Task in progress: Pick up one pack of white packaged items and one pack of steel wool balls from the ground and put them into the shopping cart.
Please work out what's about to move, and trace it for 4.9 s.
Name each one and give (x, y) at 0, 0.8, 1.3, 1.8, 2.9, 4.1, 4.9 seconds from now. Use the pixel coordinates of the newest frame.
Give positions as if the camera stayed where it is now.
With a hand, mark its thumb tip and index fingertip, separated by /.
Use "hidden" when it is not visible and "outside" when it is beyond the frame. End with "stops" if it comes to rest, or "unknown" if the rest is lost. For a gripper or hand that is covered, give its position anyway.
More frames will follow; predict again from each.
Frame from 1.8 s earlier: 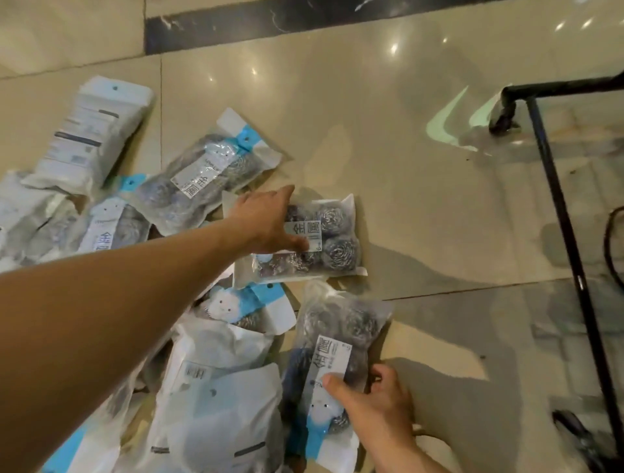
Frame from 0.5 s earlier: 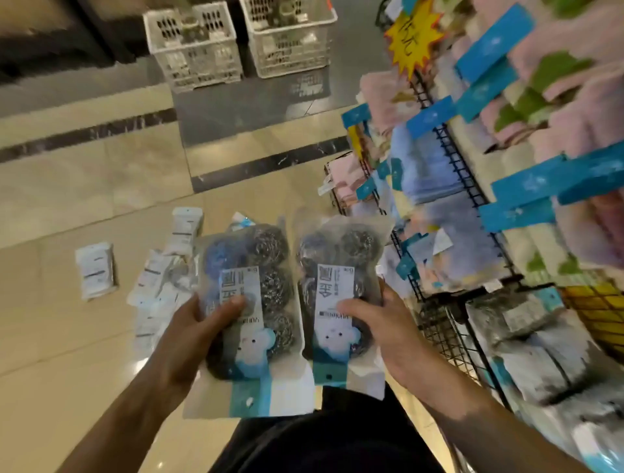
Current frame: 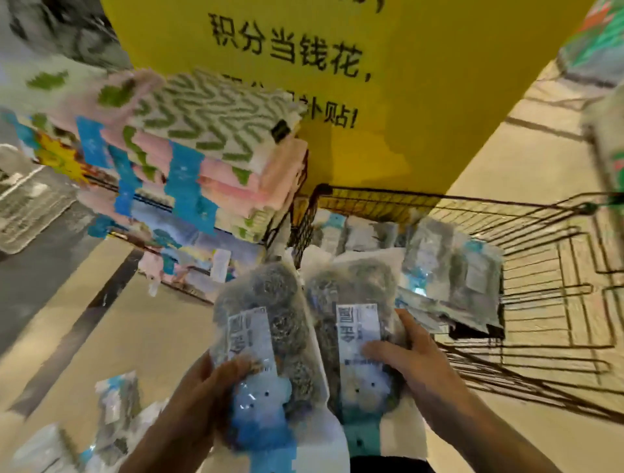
pack of steel wool balls: (271, 361) (416, 273) (342, 229) (338, 227) (329, 243) stops
pack of steel wool balls: (361, 346) (475, 301) (396, 252) (374, 240) (370, 249) stops
left hand: (266, 374)/(263, 352) (419, 267)/(404, 245) (336, 220)/(335, 208) (341, 217)/(329, 211) (339, 252)/(341, 247) outside outside
right hand: (357, 356)/(364, 321) (487, 296)/(498, 281) (403, 241)/(418, 231) (378, 232)/(390, 227) (424, 261)/(421, 255) (300, 445)/(294, 448) outside

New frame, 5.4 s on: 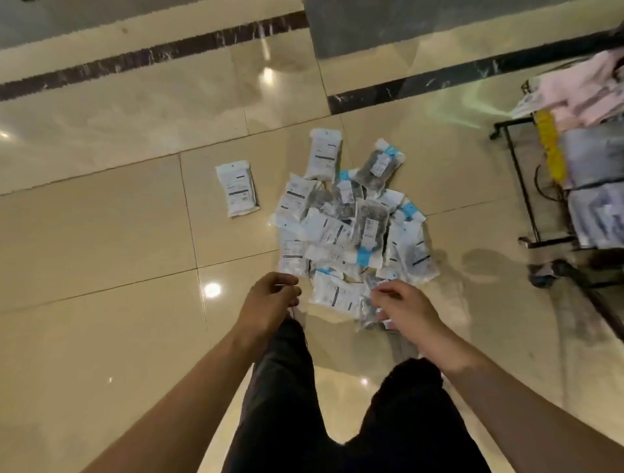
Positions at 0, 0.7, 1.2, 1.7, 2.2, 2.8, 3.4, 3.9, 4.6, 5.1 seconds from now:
white plastic pack with label: (325, 230) (325, 230) (332, 233) (316, 245) (310, 259) (348, 243) outside outside outside outside
pack of steel wool balls: (369, 232) (369, 232) (367, 233) (371, 262) (437, 288) (525, 450) outside outside outside outside
left hand: (296, 291)/(299, 284) (330, 245)/(332, 234) (336, 244)/(342, 222) (325, 239)/(317, 228) (333, 237)/(320, 214) (389, 205)/(400, 168) outside outside outside outside
right hand: (372, 294)/(371, 294) (364, 260)/(374, 258) (361, 231)/(381, 233) (367, 257)/(382, 259) (436, 295)/(476, 286) (520, 450)/outside outside outside outside outside

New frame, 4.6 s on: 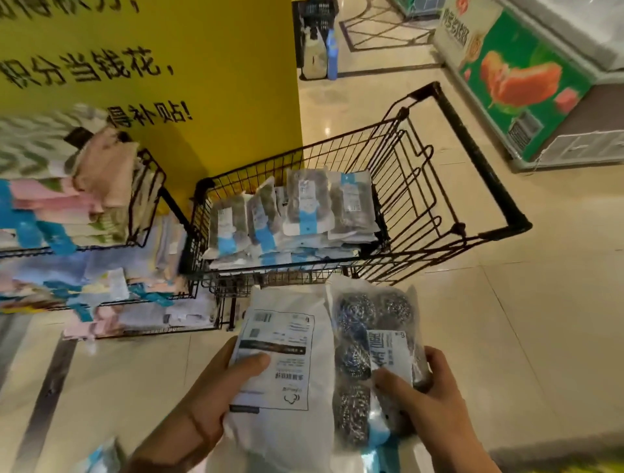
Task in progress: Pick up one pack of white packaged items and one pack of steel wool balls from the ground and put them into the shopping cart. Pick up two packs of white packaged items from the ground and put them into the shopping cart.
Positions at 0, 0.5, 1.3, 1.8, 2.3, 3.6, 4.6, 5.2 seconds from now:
white plastic pack with label: (283, 375) (295, 248) (310, 191) stops
pack of steel wool balls: (377, 369) (364, 251) (354, 195) stops
left hand: (278, 365)/(271, 338) (283, 223)/(279, 224) (306, 179)/(300, 179) (284, 202)/(278, 196) (262, 257)/(267, 255) outside unknown
right hand: (375, 378)/(400, 358) (360, 243)/(376, 232) (352, 185)/(366, 180) (357, 190)/(356, 186) (337, 210)/(333, 206) outside outside outside

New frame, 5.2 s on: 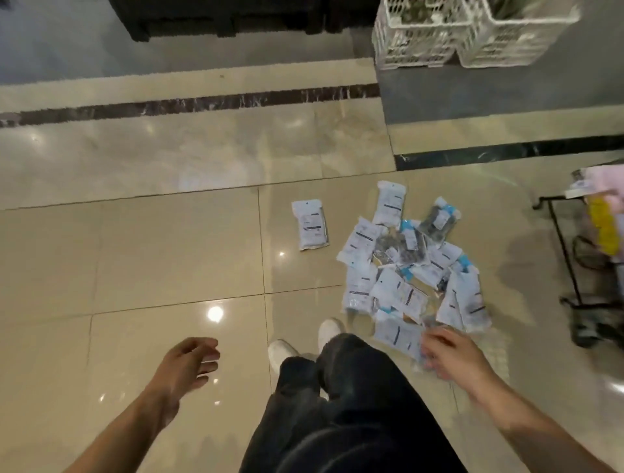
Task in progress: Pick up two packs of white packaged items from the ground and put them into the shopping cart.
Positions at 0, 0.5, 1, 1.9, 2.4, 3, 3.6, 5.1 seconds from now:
white plastic pack with label: (311, 224) (311, 224) (311, 224) (312, 222) (339, 178) (441, 83) (498, 180) outside
white plastic pack with label: (361, 242) (361, 242) (361, 242) (348, 238) (378, 224) (502, 167) (496, 304) outside
left hand: (206, 351)/(218, 350) (289, 209)/(293, 212) (307, 218)/(295, 215) (312, 227)/(308, 225) (333, 182)/(330, 184) (421, 61)/(431, 79) (494, 146)/(504, 164) outside
right hand: (425, 343)/(421, 346) (387, 252)/(384, 256) (354, 237)/(366, 243) (342, 237)/(345, 241) (376, 218)/(384, 218) (532, 145)/(556, 152) (537, 299)/(564, 320) outside

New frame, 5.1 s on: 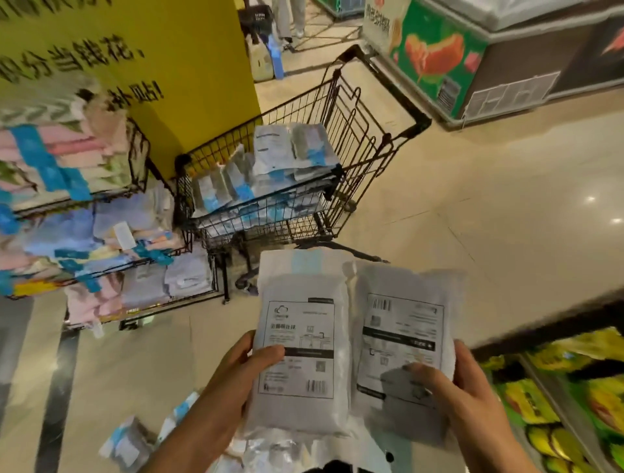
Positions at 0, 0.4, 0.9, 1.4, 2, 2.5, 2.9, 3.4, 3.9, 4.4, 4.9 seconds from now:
white plastic pack with label: (300, 343) (289, 227) (218, 179) (195, 167) (206, 182) stops
white plastic pack with label: (402, 356) (367, 216) (274, 167) (237, 163) (235, 166) stops
left hand: (279, 351)/(283, 335) (282, 223)/(276, 223) (202, 182)/(202, 179) (185, 163)/(184, 164) (202, 185)/(196, 181) (211, 188)/(212, 183) (245, 229)/(245, 223) (298, 402)/(292, 395) outside outside outside
right hand: (409, 367)/(417, 340) (372, 198)/(378, 185) (270, 150)/(273, 141) (231, 147)/(237, 143) (234, 155)/(239, 143) (271, 144)/(269, 145) (306, 163)/(305, 163) (297, 254)/(298, 254) outside outside outside

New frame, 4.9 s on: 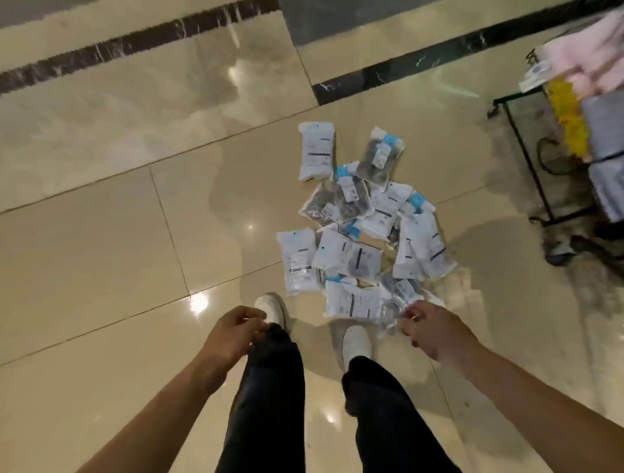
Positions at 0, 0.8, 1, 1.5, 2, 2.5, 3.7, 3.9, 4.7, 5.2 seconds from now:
white plastic pack with label: (299, 260) (299, 263) (293, 263) (298, 258) (535, 325) outside hidden hidden outside outside
white plastic pack with label: (348, 257) (343, 259) (343, 261) (383, 285) outside outside hidden hidden outside outside
left hand: (261, 323)/(267, 319) (304, 270)/(297, 271) (302, 270)/(297, 269) (308, 285)/(294, 264) outside/(580, 349) unknown
right hand: (399, 320)/(400, 326) (342, 264)/(354, 246) (349, 268)/(359, 258) (388, 306)/(395, 298) outside unknown

